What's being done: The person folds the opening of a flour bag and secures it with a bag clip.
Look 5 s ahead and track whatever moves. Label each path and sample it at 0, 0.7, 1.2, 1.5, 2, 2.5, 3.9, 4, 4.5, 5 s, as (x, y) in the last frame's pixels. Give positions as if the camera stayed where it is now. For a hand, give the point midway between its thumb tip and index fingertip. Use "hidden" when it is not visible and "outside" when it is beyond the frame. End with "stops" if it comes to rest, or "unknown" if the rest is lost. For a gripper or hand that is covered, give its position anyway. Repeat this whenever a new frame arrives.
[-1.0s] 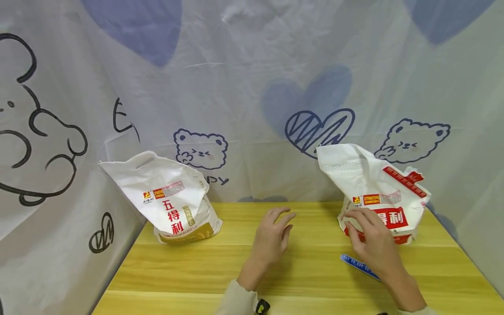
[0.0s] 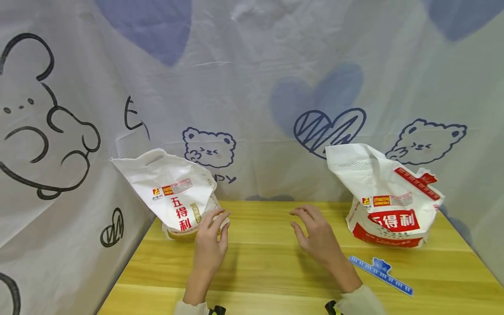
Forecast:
white flour bag with gold base: (179, 196) (179, 196) (179, 196) (179, 196) (177, 195) (177, 196) (185, 199) (189, 199) (206, 200) (224, 203)
left hand: (229, 215) (187, 214) (182, 218) (181, 220) (184, 221) (184, 222) (191, 225) (194, 225) (210, 228) (226, 231)
right hand: (287, 216) (239, 217) (208, 216) (200, 220) (194, 218) (194, 217) (204, 218) (207, 218) (223, 220) (242, 222)

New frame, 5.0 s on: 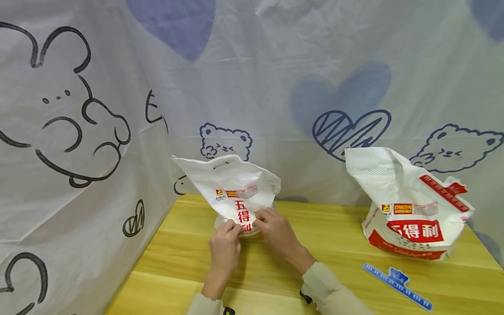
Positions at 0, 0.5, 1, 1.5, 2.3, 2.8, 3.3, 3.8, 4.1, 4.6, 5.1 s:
white flour bag with gold base: (239, 199) (258, 201) (278, 204) (295, 206) (301, 206) stops
left hand: (239, 227) (257, 230) (275, 234) (289, 238) (297, 240) (297, 238) (303, 213) (301, 166) (306, 163) (304, 159) (305, 159)
right hand: (255, 220) (272, 224) (293, 228) (308, 234) (316, 236) (315, 233) (333, 213) (346, 190) (342, 187) stops

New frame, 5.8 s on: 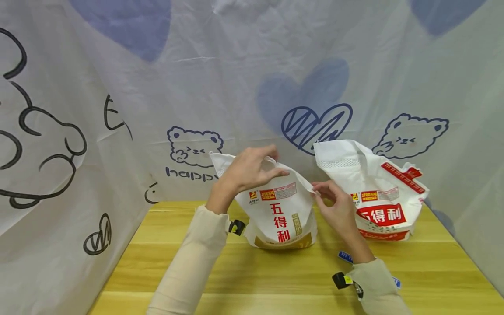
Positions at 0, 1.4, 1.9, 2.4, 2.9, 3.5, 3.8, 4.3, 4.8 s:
blue bag clip: (347, 257) (347, 257) (347, 257) (347, 257) (347, 257) (347, 257) (355, 266) (354, 267) (357, 271)
left hand: (278, 167) (268, 165) stops
right hand: (309, 191) (306, 187) (309, 191) (320, 212) (327, 236) (348, 254) (351, 254) (353, 254) (357, 253)

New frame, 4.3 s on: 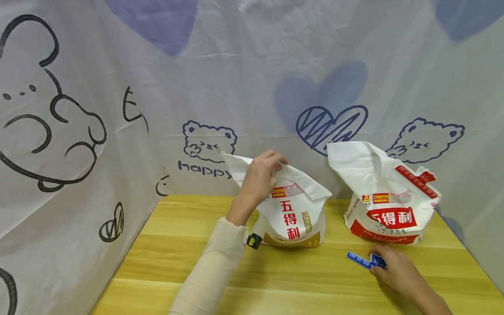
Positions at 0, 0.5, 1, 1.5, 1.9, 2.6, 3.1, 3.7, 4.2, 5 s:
blue bag clip: (373, 263) (376, 268) (377, 265) (377, 260) (376, 252) (377, 231) (375, 213) (372, 199) (361, 190) (348, 181)
right hand: (361, 255) (365, 254) (367, 253) (366, 251) (364, 242) (362, 223) (360, 204) (355, 190) (349, 179) (338, 171)

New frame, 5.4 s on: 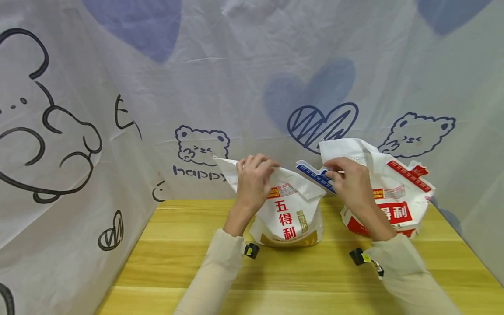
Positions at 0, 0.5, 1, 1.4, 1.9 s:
blue bag clip: (318, 177) (308, 177) (301, 180) (296, 181) (295, 181)
right hand: (323, 167) (314, 167) (307, 168) (301, 170) (299, 172)

